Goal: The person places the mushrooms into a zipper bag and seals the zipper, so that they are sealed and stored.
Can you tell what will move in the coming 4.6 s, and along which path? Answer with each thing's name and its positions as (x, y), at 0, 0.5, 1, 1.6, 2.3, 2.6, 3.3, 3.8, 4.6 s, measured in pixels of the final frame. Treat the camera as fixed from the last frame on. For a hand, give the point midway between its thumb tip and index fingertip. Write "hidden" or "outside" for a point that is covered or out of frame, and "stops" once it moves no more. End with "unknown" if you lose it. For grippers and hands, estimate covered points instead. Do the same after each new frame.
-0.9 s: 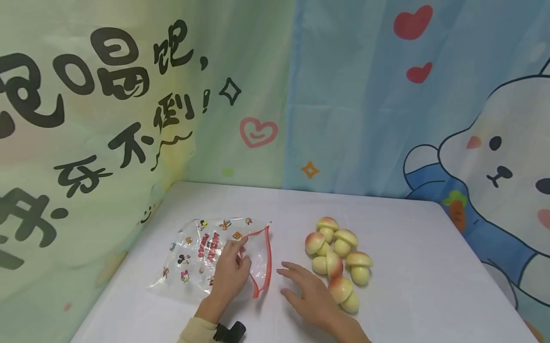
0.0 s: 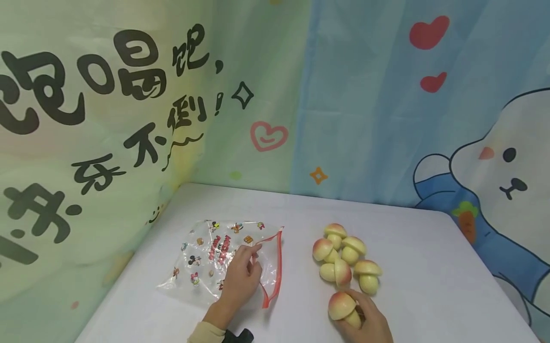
yellow mushroom with reddish cap: (344, 309) (303, 282) (280, 257) (273, 260) (267, 266) (227, 262) stops
yellow mushroom with reddish cap: (336, 272) (336, 272) (336, 272) (336, 272) (336, 272) (336, 272) (336, 272) (332, 271) (299, 267)
right hand: (343, 299) (307, 275) (286, 253) (281, 255) (271, 263) (292, 256) (351, 257) (338, 266) (307, 264)

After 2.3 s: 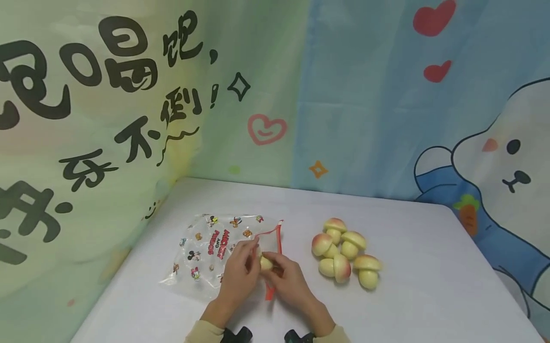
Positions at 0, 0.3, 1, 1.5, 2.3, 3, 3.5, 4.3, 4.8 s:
yellow mushroom with reddish cap: (266, 263) (224, 260) stops
yellow mushroom with reddish cap: (335, 268) (335, 268) (335, 268) (332, 267) (298, 263) (268, 262) (261, 261) stops
right hand: (270, 259) (291, 252) (351, 253) (338, 261) (306, 260) (274, 259) (267, 257) (308, 251) (371, 252)

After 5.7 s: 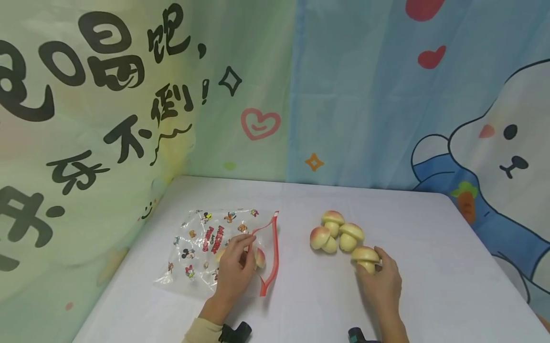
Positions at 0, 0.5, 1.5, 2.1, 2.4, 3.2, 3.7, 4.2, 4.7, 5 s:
yellow mushroom with reddish cap: (365, 259) (368, 257) (303, 255) (275, 256) (270, 256) (259, 259) stops
right hand: (372, 254) (375, 253) (311, 251) (283, 249) (276, 250) (263, 253) (299, 237) (329, 233) (325, 235) (321, 239)

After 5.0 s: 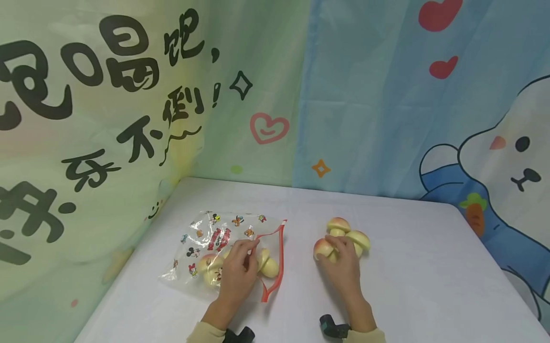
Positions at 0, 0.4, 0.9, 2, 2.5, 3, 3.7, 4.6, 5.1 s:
yellow mushroom with reddish cap: (325, 251) (325, 254) (304, 254) (267, 271) (264, 272) (265, 276) stops
yellow mushroom with reddish cap: (358, 243) (358, 243) (358, 243) (358, 243) (358, 243) (358, 243) (358, 243) (356, 251) (341, 253)
right hand: (328, 244) (331, 248) (312, 249) (272, 270) (273, 269) (321, 244) (368, 232) (365, 245) (349, 246)

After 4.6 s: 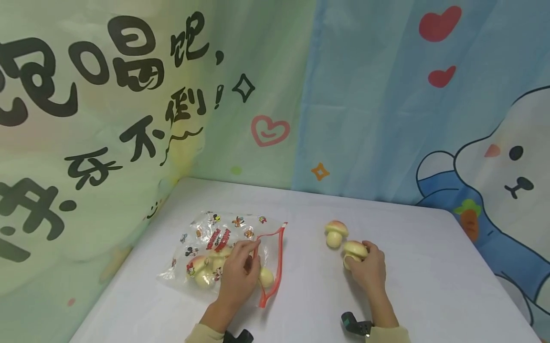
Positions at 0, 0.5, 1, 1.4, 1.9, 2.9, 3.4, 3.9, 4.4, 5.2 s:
yellow mushroom with reddish cap: (354, 253) (340, 255) (294, 268) (281, 270) (269, 269) (263, 274) stops
right hand: (363, 248) (347, 249) (301, 262) (286, 264) (272, 263) (275, 257) (332, 232) (340, 230) (342, 230) (337, 238)

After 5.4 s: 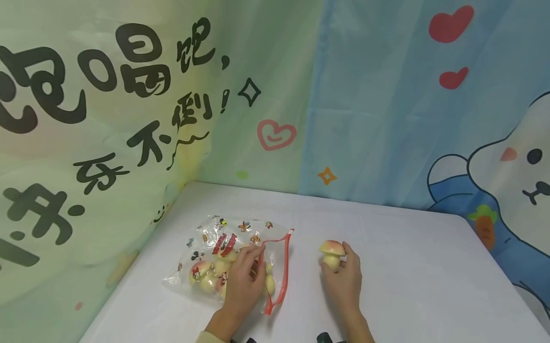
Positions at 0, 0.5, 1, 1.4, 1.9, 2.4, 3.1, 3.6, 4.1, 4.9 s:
clear cartoon-printed bag with red zipper: (230, 261) (230, 261) (230, 261) (231, 261) (230, 261) (231, 261) (229, 262) (230, 263) (235, 269) (235, 272)
yellow mushroom with reddish cap: (332, 253) (305, 261) (286, 272) (280, 279) (276, 278) (273, 286) (273, 287) (273, 288) hidden hidden
left hand: (272, 252) (274, 252) (274, 252) (275, 253) (276, 253) (278, 256) (276, 254) (280, 257) (294, 262) (298, 221)
right hand: (339, 251) (313, 257) (293, 269) (286, 273) (280, 273) (277, 278) (282, 276) (305, 241) (300, 230) (298, 233)

